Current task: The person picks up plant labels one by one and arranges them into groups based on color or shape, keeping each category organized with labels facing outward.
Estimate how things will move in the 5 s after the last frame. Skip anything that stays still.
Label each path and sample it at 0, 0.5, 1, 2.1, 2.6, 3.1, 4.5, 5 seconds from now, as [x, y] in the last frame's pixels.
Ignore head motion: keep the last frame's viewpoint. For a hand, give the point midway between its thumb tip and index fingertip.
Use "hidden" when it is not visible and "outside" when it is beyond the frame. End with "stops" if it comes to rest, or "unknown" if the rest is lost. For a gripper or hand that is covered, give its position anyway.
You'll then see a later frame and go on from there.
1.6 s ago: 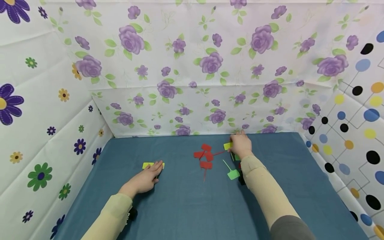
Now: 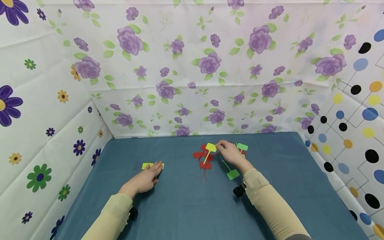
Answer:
yellow plant label: [211, 148] [201, 153] [190, 158] [182, 164] [179, 164] [174, 164] [168, 166] [168, 166]
right hand: [213, 146] [205, 151] [192, 155] [185, 160] [181, 161] [175, 161] [173, 161] [172, 161]

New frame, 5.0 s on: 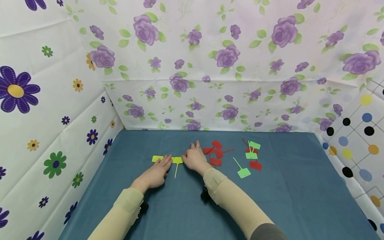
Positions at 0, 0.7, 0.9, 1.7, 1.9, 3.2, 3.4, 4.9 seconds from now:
right hand: [182, 156] [186, 156] [190, 155] [212, 153] [214, 153] [220, 153] unknown

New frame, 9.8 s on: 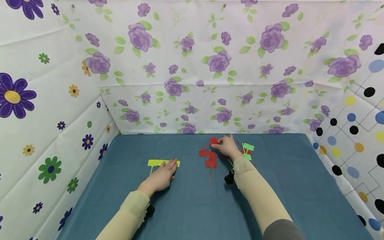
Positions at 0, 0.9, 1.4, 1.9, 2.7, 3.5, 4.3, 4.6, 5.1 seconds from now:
red plant label: [215, 141] [202, 144] [197, 151] [196, 152] [191, 162] [185, 164] stops
right hand: [212, 146] [203, 147] [199, 151] [199, 150] [193, 159] [187, 160] unknown

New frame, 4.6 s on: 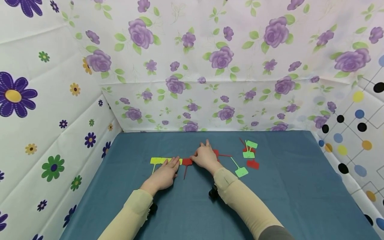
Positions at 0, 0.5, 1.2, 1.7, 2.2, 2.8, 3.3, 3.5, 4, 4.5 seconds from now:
right hand: [191, 158] [190, 158] [191, 159] [191, 159] [191, 160] [201, 156] [213, 157] [217, 159] [227, 161] [228, 162]

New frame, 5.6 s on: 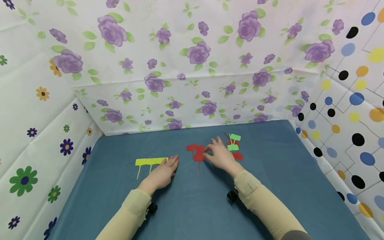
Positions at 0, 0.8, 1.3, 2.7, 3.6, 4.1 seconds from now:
right hand: [201, 153] [192, 147] [191, 147] [193, 142] [192, 144] [183, 146]

